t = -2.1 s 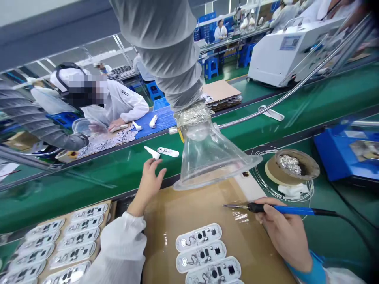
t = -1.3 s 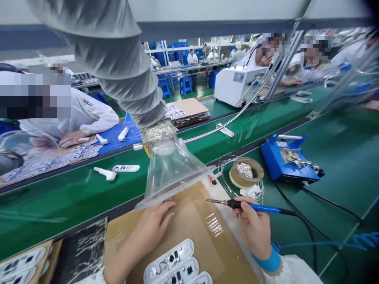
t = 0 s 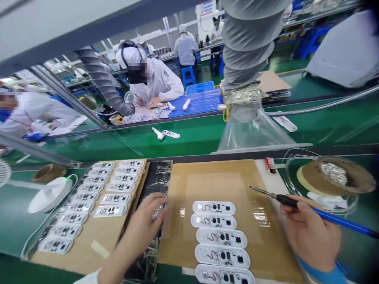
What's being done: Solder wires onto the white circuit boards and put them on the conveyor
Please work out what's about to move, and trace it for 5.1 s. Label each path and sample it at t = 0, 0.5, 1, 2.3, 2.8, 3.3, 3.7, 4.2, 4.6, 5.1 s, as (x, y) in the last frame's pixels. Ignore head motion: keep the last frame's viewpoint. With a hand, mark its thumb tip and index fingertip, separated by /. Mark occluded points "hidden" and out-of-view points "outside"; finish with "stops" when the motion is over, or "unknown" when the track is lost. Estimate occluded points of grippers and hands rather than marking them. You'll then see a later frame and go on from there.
blue soldering iron: (308, 209) (308, 207) (306, 206) (292, 187) (293, 183) (299, 188) stops
white circuit board with wired housing: (285, 122) (285, 122) hidden hidden hidden (221, 158) (222, 159) (221, 168) (222, 163) (217, 155)
left hand: (164, 208)/(168, 204) (236, 280)/(236, 231) (233, 262)/(234, 220) (217, 133)/(219, 130) unknown
right hand: (298, 202)/(293, 199) (299, 199)/(294, 197) (295, 197)/(290, 195) (279, 179)/(273, 183) (279, 172)/(267, 176) (285, 179)/(277, 180) (289, 180)/(280, 181) (290, 180)/(280, 181) (292, 180)/(281, 181) (297, 184)/(286, 183)

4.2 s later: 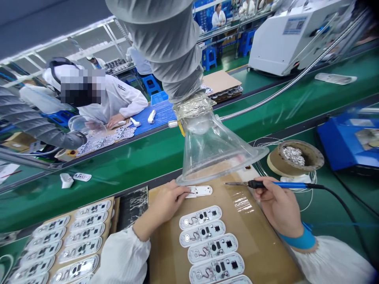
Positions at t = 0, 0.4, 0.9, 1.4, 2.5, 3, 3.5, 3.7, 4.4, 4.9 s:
blue soldering iron: (274, 185) (273, 184) (275, 185) (275, 195) (269, 207) (269, 206) (267, 206) (267, 206) (270, 206) (278, 207)
white circuit board with wired housing: (195, 191) (194, 186) (178, 192) (215, 191) (213, 196) (213, 196) (214, 197) (214, 197) (218, 194) (218, 192)
left hand: (186, 192)/(190, 194) (185, 190)/(190, 193) (176, 183)/(176, 187) (210, 204)/(212, 212) (206, 212)/(212, 215) (207, 210)/(213, 214) (209, 211)/(214, 216) (210, 211)/(215, 215) (211, 210)/(216, 214) (210, 216)/(219, 213)
right hand: (264, 179)/(256, 180) (265, 178)/(257, 180) (270, 180)/(261, 181) (267, 192)/(261, 192) (251, 204)/(247, 205) (252, 204)/(247, 203) (251, 203)/(246, 203) (252, 204)/(246, 204) (255, 203)/(249, 202) (262, 203)/(256, 202)

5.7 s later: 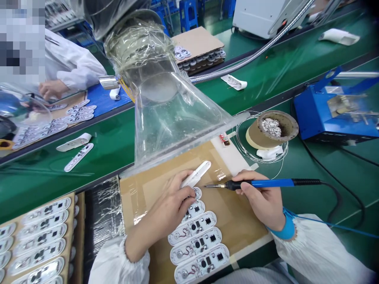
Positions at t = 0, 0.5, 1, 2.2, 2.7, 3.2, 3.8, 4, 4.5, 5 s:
blue soldering iron: (253, 184) (251, 191) (246, 192) (247, 190) (243, 189) (247, 188) (245, 190) (244, 190) (245, 190) (270, 181)
right hand: (240, 182)/(234, 182) (237, 188)/(232, 189) (233, 191)/(227, 191) (233, 188)/(228, 188) (230, 188)/(225, 188) (234, 186)/(228, 187) (232, 189)/(226, 189) (231, 189)/(225, 189) (231, 189)/(226, 189) (254, 176)/(249, 175)

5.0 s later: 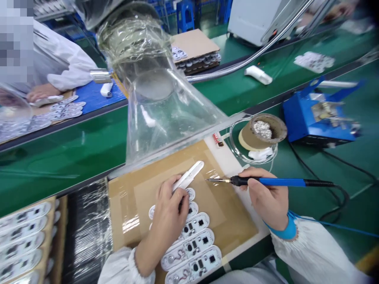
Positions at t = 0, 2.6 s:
blue soldering iron: (261, 181) (254, 166)
white circuit board with wired housing: (188, 177) (90, 125)
left hand: (183, 196)/(186, 200) (109, 136)/(102, 128)
right hand: (246, 177)/(240, 177) (245, 163)/(239, 161)

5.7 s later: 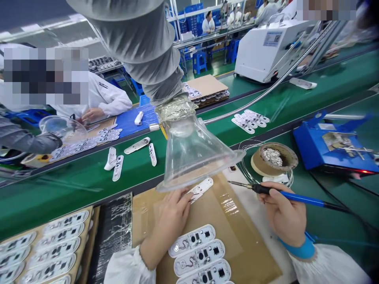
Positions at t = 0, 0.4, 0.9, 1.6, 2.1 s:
blue soldering iron: (278, 192) (280, 194) (278, 208) (265, 226) (262, 228)
white circuit board with wired housing: (199, 190) (197, 186) (194, 189) (206, 204) (206, 204)
left hand: (187, 200)/(193, 197) (188, 195)/(191, 199) (190, 206)/(190, 214) (205, 228)/(209, 232) (205, 228)/(209, 232)
right hand: (269, 188)/(262, 186) (271, 190)/(264, 187) (272, 205)/(263, 202) (253, 223)/(246, 223) (249, 225)/(242, 224)

